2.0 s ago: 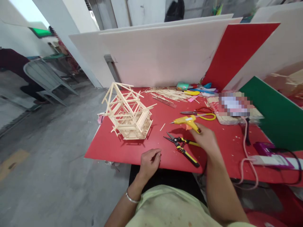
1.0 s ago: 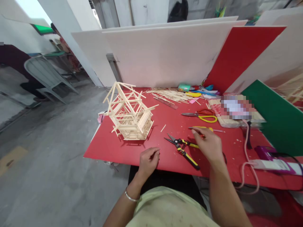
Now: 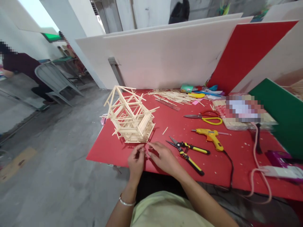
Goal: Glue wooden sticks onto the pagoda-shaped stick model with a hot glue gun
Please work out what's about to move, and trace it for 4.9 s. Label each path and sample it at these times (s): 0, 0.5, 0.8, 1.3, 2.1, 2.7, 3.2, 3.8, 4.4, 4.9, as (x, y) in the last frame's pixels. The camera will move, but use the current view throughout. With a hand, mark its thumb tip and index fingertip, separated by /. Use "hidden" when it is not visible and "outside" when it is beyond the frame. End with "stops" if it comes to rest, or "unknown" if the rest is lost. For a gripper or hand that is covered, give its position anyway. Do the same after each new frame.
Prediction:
short wooden stick: (165, 131) (165, 131) (165, 131) (165, 131) (165, 131) (165, 131) (165, 132) (143, 128) stops
left hand: (143, 149)/(143, 145) (136, 143)/(140, 145) (137, 142)/(140, 145) (137, 141)/(141, 144) (138, 141)/(141, 144) (139, 140)/(142, 143) (144, 139)/(148, 143) (145, 128)/(146, 136) (145, 124)/(149, 129) (144, 124)/(148, 128)
right hand: (150, 152)/(146, 144) (150, 152)/(146, 142) (150, 154)/(145, 143) (150, 155)/(145, 145) (149, 155)/(145, 146) (152, 155)/(147, 150) (166, 132)/(167, 131) (148, 129)/(146, 129) (146, 133)/(143, 126) (149, 134)/(147, 131)

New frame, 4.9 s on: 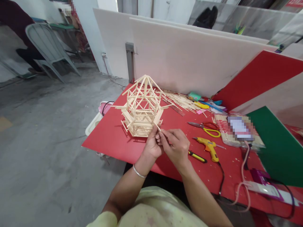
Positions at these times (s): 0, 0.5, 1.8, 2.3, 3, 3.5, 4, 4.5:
short wooden stick: (158, 127) (158, 126) (171, 135) (177, 122) (174, 118) (173, 118) (175, 115) (173, 118)
short wooden stick: hidden hidden hidden hidden hidden hidden (184, 108) (163, 129)
left hand: (157, 123)/(160, 128) (157, 123)/(159, 130) (171, 133)/(171, 136) (179, 120)/(176, 122) (176, 118)/(175, 121) (175, 118)/(174, 121) (182, 122)/(178, 120) (157, 133)/(162, 134)
right hand: (163, 135)/(160, 131) (163, 134)/(161, 130) (177, 141)/(173, 141) (185, 112)/(183, 112) (176, 101)/(175, 102) (174, 105)/(174, 103) (185, 108)/(182, 110) (168, 131)/(165, 132)

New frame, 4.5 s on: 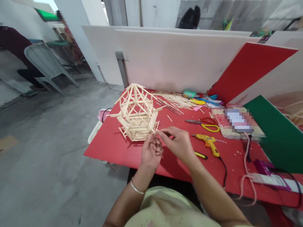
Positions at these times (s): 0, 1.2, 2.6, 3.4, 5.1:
yellow hot glue gun: (209, 140) (211, 138) (177, 125) (176, 125) (204, 138)
short wooden stick: (157, 131) (149, 139) (151, 134) (151, 134) (158, 138)
left hand: (152, 135)/(157, 136) (152, 140)/(149, 140) (153, 136)/(152, 139) (154, 136)/(153, 139) (160, 140)/(160, 142)
right hand: (161, 133)/(158, 134) (209, 145)/(214, 141) (172, 134)/(179, 135) (173, 133)/(179, 135) (202, 140)/(207, 138)

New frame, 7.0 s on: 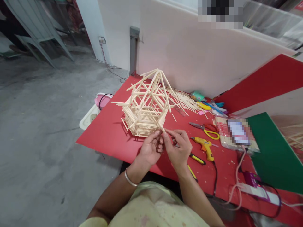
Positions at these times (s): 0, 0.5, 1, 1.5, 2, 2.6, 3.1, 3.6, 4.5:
left hand: (160, 131)/(161, 134) (159, 131)/(160, 134) (158, 132)/(161, 133) (156, 138)/(159, 137) (155, 138)/(161, 124) (158, 137)/(165, 125) (158, 137)/(165, 127) (159, 137)/(166, 128) (163, 143)/(168, 136)
right hand: (167, 134)/(167, 130) (165, 136)/(166, 129) (166, 134)/(165, 130) (173, 138)/(171, 131) (168, 138)/(167, 133) (168, 136)/(167, 132) (168, 135)/(167, 132) (168, 136)/(167, 131) (188, 140)/(184, 138)

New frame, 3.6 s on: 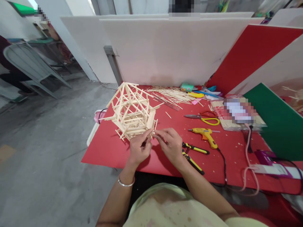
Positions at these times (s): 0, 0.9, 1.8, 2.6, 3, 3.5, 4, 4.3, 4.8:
short wooden stick: (168, 115) (168, 115) (168, 115) (157, 129) (157, 130) (156, 128) stops
left hand: (148, 140)/(152, 129) (152, 144)/(155, 136) (168, 152)/(168, 156) (143, 138)/(145, 133) (142, 133)/(144, 132) (145, 134)/(145, 124) (146, 136)/(145, 125) (147, 137)/(145, 125) (145, 137)/(145, 128)
right hand: (157, 136)/(154, 132) (180, 135)/(177, 133) (173, 118)/(174, 118) (159, 141)/(154, 135) (161, 138)/(158, 136) (158, 137)/(157, 136) stops

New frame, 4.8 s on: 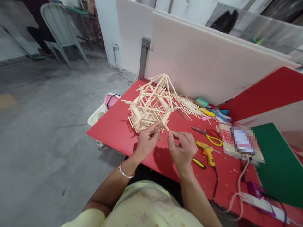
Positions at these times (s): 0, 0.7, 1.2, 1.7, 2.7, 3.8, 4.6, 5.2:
yellow hot glue gun: (207, 149) (207, 148) (208, 147) (199, 126) (194, 124) (193, 127) (191, 126) (191, 126)
short wooden stick: (166, 127) (173, 141) (168, 141) (164, 135) (159, 133) (163, 135) stops
left hand: (160, 131)/(162, 123) (175, 146)/(170, 147) (170, 146)/(166, 148) (166, 141)/(164, 143) (163, 138)/(160, 143) (165, 140)/(163, 145) stops
right hand: (172, 135)/(172, 135) (207, 154)/(211, 150) (209, 154)/(210, 151) (191, 134)/(202, 137) (189, 130)/(195, 131) (189, 134)/(195, 135) (188, 132)/(194, 134) (188, 132)/(193, 133)

